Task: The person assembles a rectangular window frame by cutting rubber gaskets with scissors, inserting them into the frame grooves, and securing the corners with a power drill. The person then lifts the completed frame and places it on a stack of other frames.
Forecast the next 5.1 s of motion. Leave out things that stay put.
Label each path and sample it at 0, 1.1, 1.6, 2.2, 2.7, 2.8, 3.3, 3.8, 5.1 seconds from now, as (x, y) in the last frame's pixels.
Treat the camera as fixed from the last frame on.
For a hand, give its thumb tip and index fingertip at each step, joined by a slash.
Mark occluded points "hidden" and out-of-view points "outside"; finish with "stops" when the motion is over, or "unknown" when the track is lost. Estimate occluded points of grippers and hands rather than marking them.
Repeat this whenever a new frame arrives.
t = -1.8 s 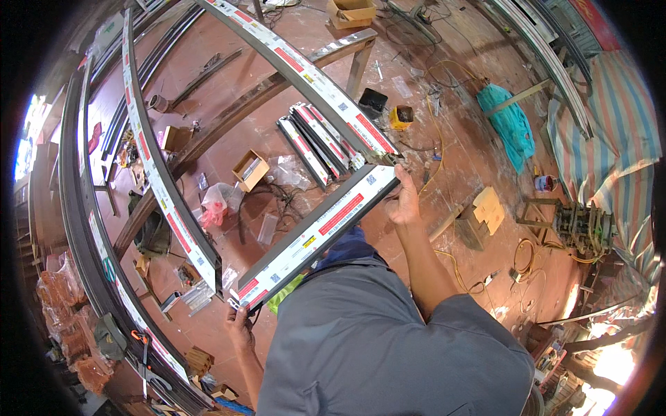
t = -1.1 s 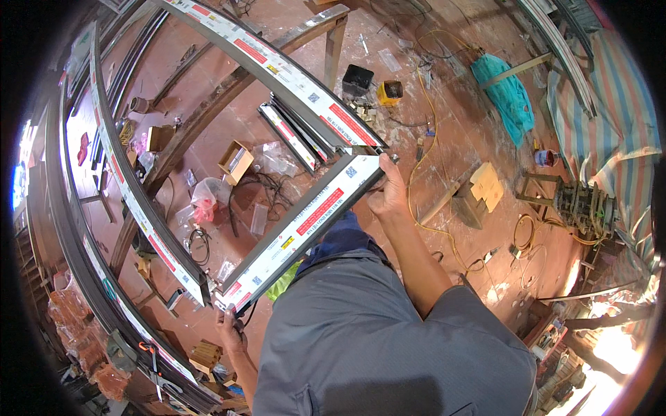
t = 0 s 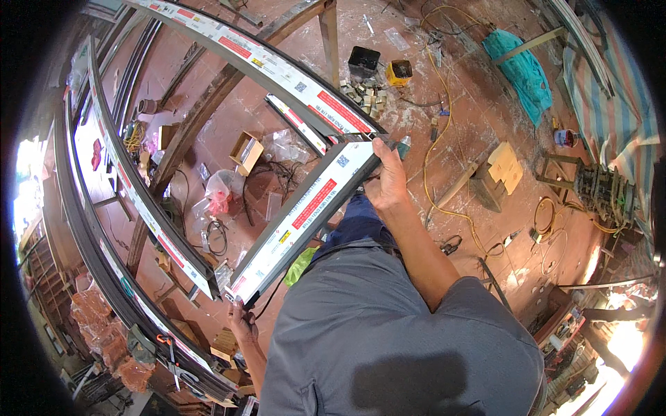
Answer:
short mitred aluminium frame bar: (298, 216) (296, 210) (294, 215) (289, 223) (292, 227) (292, 227) (291, 230) (300, 224) (284, 227)
long aluminium frame bar: (234, 50) (234, 50) (234, 50) (234, 50) (269, 67) (275, 70) (294, 68) (225, 35) (177, 53)
left hand: (235, 301)/(237, 297) (229, 297)/(234, 294) (229, 298)/(238, 296) (222, 308)/(229, 303) (228, 310)/(234, 305) (230, 310)/(235, 303) (232, 305)/(240, 298) (238, 299)/(244, 295) (230, 296)/(238, 295)
right hand: (376, 142)/(375, 136) (403, 131)/(370, 126) (379, 128)/(366, 127) (371, 130)/(359, 129) (376, 126)/(354, 126) (378, 125)/(356, 125) (388, 114)/(363, 115) (393, 110)/(376, 112) (370, 133)/(355, 128)

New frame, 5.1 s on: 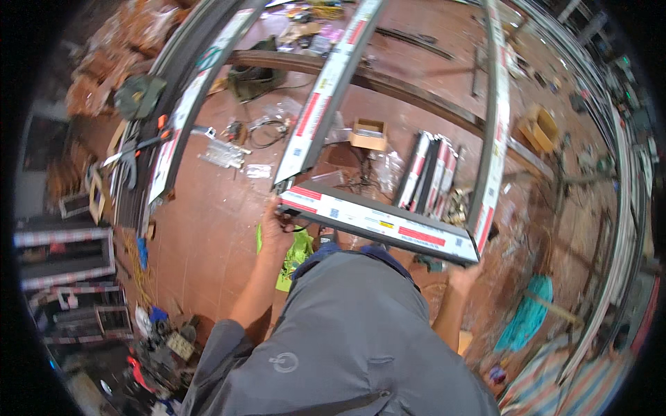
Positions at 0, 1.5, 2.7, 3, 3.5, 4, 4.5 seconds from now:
short mitred aluminium frame bar: (382, 224) (354, 218) (352, 215) (351, 216) (350, 213) (350, 213) (355, 215)
long aluminium frame bar: (352, 42) (346, 44) (386, 33) (390, 35) (390, 37) (376, 38) (348, 54)
long aluminium frame bar: (497, 83) (437, 38) stops
left hand: (275, 197)/(278, 203) (290, 192)/(283, 188) (293, 189)/(297, 191) (303, 188)/(299, 191) (303, 184)/(302, 190) (301, 182)/(303, 188) (301, 179)/(303, 187)
right hand: (474, 250)/(471, 237) (317, 163)/(284, 154) (341, 52)/(361, 44) (348, 57)/(366, 43) (349, 53)/(360, 43) (322, 79)/(330, 59) (319, 169)/(304, 154)

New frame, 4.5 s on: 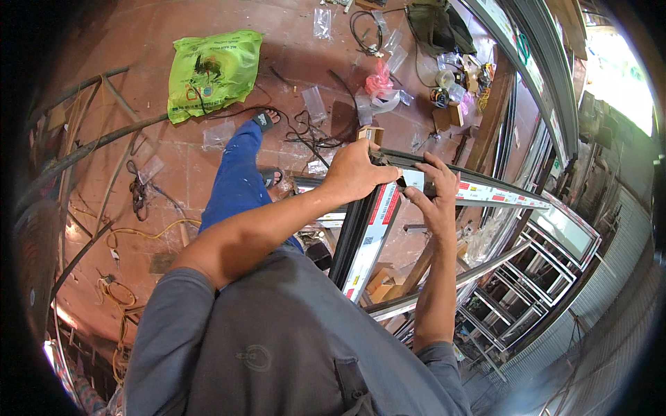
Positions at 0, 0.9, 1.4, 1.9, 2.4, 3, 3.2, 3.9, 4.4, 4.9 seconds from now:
short mitred aluminium frame bar: (363, 246) (367, 247) (368, 245) (367, 243) (372, 241) (369, 245) (370, 243) (369, 247) (370, 248) (377, 256)
long aluminium frame bar: (484, 270) (484, 270) (484, 270) (484, 270) (484, 270) (484, 270) (484, 270) (487, 267) (492, 271) (498, 304)
left hand: (398, 174)/(373, 156) (386, 182)/(381, 173) (391, 180)/(380, 167) (375, 124)/(384, 146) (382, 116)/(392, 148) (368, 144)/(370, 139) (371, 145)/(370, 143) (368, 114)/(392, 158) (302, 105)/(278, 107) (240, 32)/(219, 25)
right hand: (406, 192)/(419, 167) (403, 196)/(418, 169) (404, 194)/(418, 166) (445, 155)/(442, 157) (445, 146)/(441, 159) (443, 147)/(441, 162) (440, 147)/(439, 159) (444, 145)/(444, 172) (466, 153)/(465, 163) (385, 193)/(430, 181)

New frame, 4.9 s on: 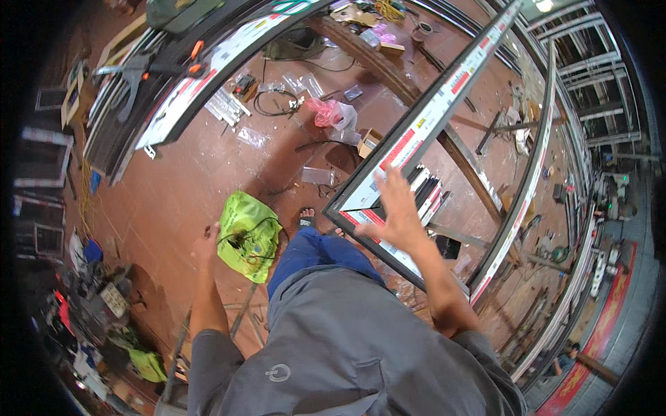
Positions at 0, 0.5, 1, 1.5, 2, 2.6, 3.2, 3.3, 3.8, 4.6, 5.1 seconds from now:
short mitred aluminium frame bar: (401, 260) (421, 260) (390, 266) (402, 262) (397, 261) (414, 256) (382, 225) (379, 220) (370, 217) (456, 284) (407, 257)
long aluminium frame bar: (450, 92) (450, 92) (443, 83) (440, 78) (438, 79) (462, 78) (520, 140) (523, 137) (523, 128) (515, 135) (505, 99)
long aluminium frame bar: (537, 166) (537, 166) (504, 255) (506, 264) (503, 265) (550, 259) (521, 224) (520, 220) (516, 209) (533, 257) (533, 218)
left hand: (218, 225)/(207, 232) (400, 100)/(393, 78) (462, 107)/(447, 63) (449, 93)/(443, 62) (444, 93)/(433, 58) (457, 93)/(465, 63) (532, 186)/(518, 173) (530, 180)/(518, 169) (531, 173)/(517, 160) (499, 165)/(507, 150) (296, 155)/(301, 169)
right hand: (360, 221)/(379, 173) (367, 251)/(381, 233) (338, 278)/(329, 246) (350, 239)/(354, 209) (343, 230)/(342, 198) (432, 311)/(437, 296) (447, 304)/(444, 302) (448, 303)/(444, 302) (432, 338)/(431, 307) (444, 315)/(448, 286) (449, 308)/(446, 299)

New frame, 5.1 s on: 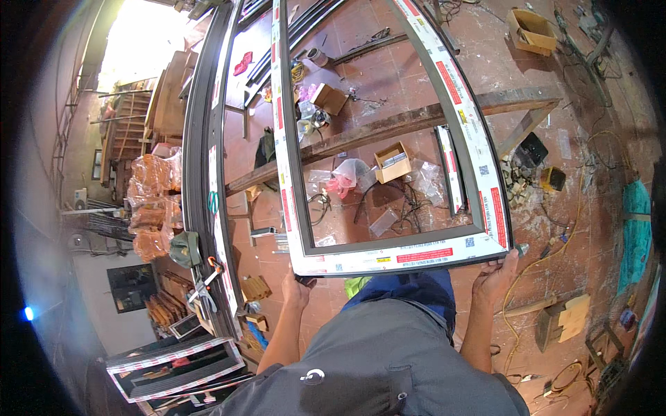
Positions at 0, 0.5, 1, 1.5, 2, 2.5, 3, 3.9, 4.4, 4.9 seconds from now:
short mitred aluminium frame bar: (401, 258) (404, 264) (351, 285) (332, 284) (335, 279) (353, 281) (406, 231) hidden hidden hidden
long aluminium frame bar: (282, 94) (282, 111) (267, 147) (273, 136) (276, 126) (279, 141) (281, 115) hidden hidden hidden
long aluminium frame bar: (445, 78) (453, 80) (428, 97) (361, 93) (356, 89) (428, 100) (443, 62) hidden hidden hidden
left hand: (288, 261)/(303, 263) (300, 253)/(311, 253) (310, 274)/(313, 267) (318, 270)/(317, 269) (313, 266)/(319, 268) (311, 259)/(319, 256) (294, 260)/(304, 256) (552, 198)/(551, 194) (544, 178)/(542, 176) (558, 181)/(556, 171)
right hand: (517, 254)/(505, 248) (505, 251)/(504, 255) (522, 236)/(523, 231) (537, 233)/(537, 230) (544, 228)/(537, 226) (531, 235)/(524, 235) (521, 236)/(515, 237) (513, 267)/(518, 259) (501, 260)/(503, 250) (500, 258)/(503, 249)

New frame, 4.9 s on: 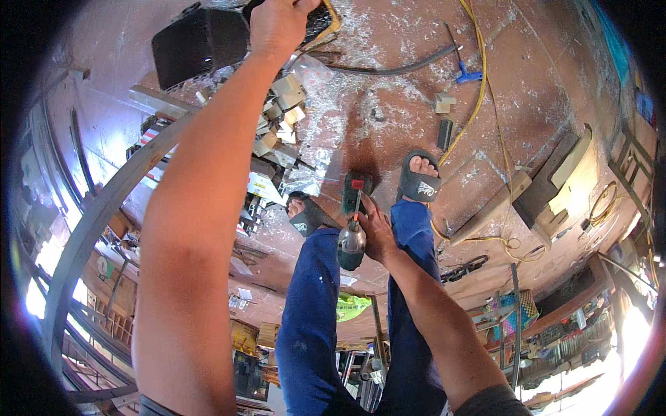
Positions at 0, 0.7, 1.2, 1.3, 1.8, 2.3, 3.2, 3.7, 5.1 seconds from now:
teal cordless drill: (353, 229) outside outside outside hidden hidden outside outside outside
left hand: (315, 2)/outside outside outside outside outside outside outside outside outside
right hand: (356, 230)/(351, 212) outside outside outside unknown

